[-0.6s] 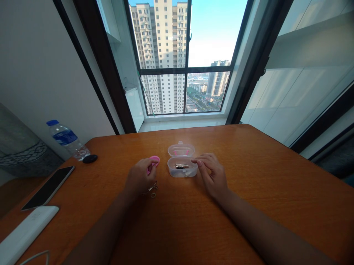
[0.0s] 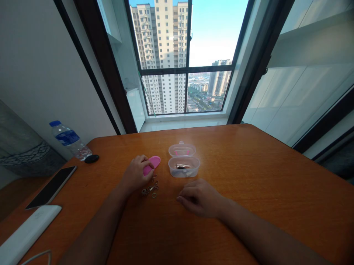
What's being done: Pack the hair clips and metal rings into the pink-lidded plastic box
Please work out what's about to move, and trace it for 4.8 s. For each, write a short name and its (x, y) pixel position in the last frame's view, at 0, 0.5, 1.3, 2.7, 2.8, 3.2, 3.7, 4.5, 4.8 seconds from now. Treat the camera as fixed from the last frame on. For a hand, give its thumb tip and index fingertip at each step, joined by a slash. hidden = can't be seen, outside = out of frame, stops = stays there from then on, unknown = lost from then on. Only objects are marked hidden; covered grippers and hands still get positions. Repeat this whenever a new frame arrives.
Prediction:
gold bow-shaped hair clip: hidden hidden hidden (178, 182) (179, 184) (174, 183) (174, 179) (176, 175) (176, 174)
gold bow-shaped hair clip: hidden hidden hidden (190, 181) (191, 178) (194, 179) (190, 172) stops
left hand: (152, 169)/(152, 168) (152, 177)/(149, 177) (155, 187)/(150, 187) (183, 190)/(180, 187) (182, 192)/(180, 184) (181, 191)/(181, 183) (181, 188)/(177, 182) (180, 182)/(181, 180) (181, 182)/(181, 178)
right hand: (180, 200)/(182, 206) (181, 199)/(182, 206) (181, 198)/(181, 205) (181, 193)/(185, 190) (184, 189)/(187, 186) (186, 186)/(184, 185) (188, 185)/(183, 187) (188, 184)/(187, 189) (187, 183)/(186, 189)

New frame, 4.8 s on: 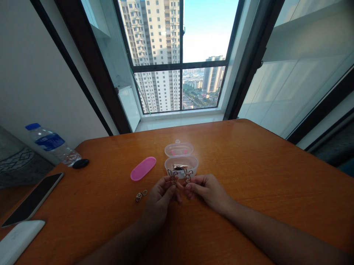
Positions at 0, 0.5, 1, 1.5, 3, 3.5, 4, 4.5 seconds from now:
gold bow-shaped hair clip: (173, 177) (173, 177) (173, 180) (173, 180) (182, 189) (182, 188) (186, 161) (183, 168)
gold bow-shaped hair clip: (188, 175) (188, 176) (191, 178) (189, 179) (185, 184) (186, 187) (188, 161) (187, 167)
left hand: (179, 186)/(179, 181) (179, 186)/(178, 178) (182, 194)/(174, 187) (182, 192)/(173, 188) (186, 197)/(185, 192) (183, 194)/(180, 187) (180, 194)/(180, 185) (174, 199)/(180, 197)
right hand: (186, 186)/(185, 193) (185, 187)/(181, 189) (189, 185)/(181, 181) (189, 186)/(181, 183) (191, 182)/(191, 182) (190, 186)/(188, 185) (194, 164)/(194, 160) (197, 162)/(193, 161)

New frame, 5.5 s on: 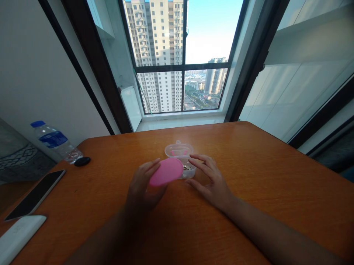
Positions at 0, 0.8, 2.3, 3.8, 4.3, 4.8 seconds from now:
pink oval lid tray: (165, 172) (181, 161) (180, 165) stops
clear plastic box with hinged lid: (185, 166) (181, 170) (180, 172) stops
left hand: (164, 182)/(160, 164) (166, 183)/(165, 162) (162, 181)/(166, 171) (149, 188)/(150, 185) (149, 200)/(151, 189) (148, 199)/(146, 200)
right hand: (191, 179)/(189, 162) (190, 168)/(192, 153) (191, 169)/(189, 159) (200, 160)/(197, 157) stops

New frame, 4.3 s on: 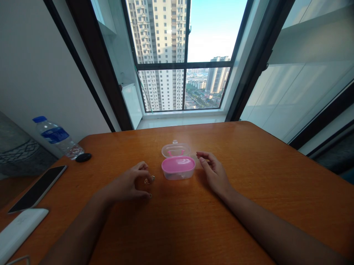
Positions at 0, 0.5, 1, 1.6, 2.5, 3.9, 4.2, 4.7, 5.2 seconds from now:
left hand: (150, 196)/(151, 186) (149, 195)/(146, 196) (151, 179)/(151, 176) (150, 175)/(151, 178) (151, 177)/(149, 178) (149, 179)/(147, 180) (151, 181)/(150, 183) stops

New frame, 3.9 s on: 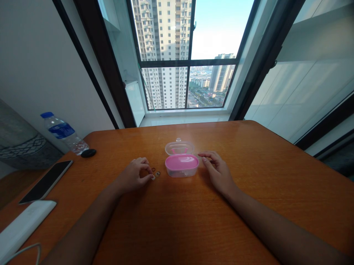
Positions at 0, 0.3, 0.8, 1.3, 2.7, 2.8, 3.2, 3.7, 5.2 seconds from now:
thin metal ring: hidden hidden hidden hidden (180, 192) (179, 188) (176, 183) (178, 185) (193, 158)
thin metal ring: hidden hidden hidden hidden (182, 192) (181, 189) (183, 183) (183, 186) (193, 158)
left hand: (152, 176)/(151, 177) (155, 178)/(153, 180) (154, 177)/(152, 180) (154, 179)/(153, 182) (180, 193)/(179, 192) (179, 190)/(178, 188) (177, 183)/(172, 182) (178, 186)/(174, 185) (155, 165)/(154, 172)
right hand: (204, 158)/(199, 157) (204, 158)/(199, 157) (204, 158)/(199, 157) (205, 158)/(199, 157) (183, 194)/(180, 194) (183, 193)/(181, 191) (186, 185)/(185, 184) (183, 188)/(184, 185) (196, 157)/(195, 159)

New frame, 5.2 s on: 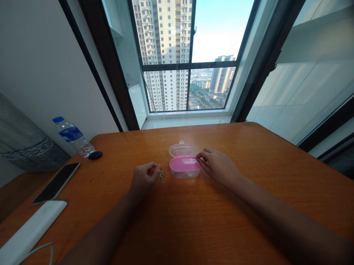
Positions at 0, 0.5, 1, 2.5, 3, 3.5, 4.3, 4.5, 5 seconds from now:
dark metal ring: (159, 171) (159, 171) (159, 172) hidden hidden hidden (187, 217) (188, 218) (189, 198)
left hand: (161, 167)/(160, 173) (155, 163)/(155, 167) (158, 171)/(159, 169) (161, 172)/(161, 174) (162, 171)/(161, 174) (166, 171)/(165, 177) (184, 194)/(183, 197) (180, 194)/(181, 197) (183, 192)/(186, 193)
right hand: (200, 159)/(198, 160) (197, 159)/(195, 160) (194, 188)/(188, 187) (195, 188)/(189, 187) (194, 188)/(188, 187) (193, 190)/(189, 189) (187, 197)/(191, 196) (189, 215)/(192, 209) (190, 202)/(191, 201)

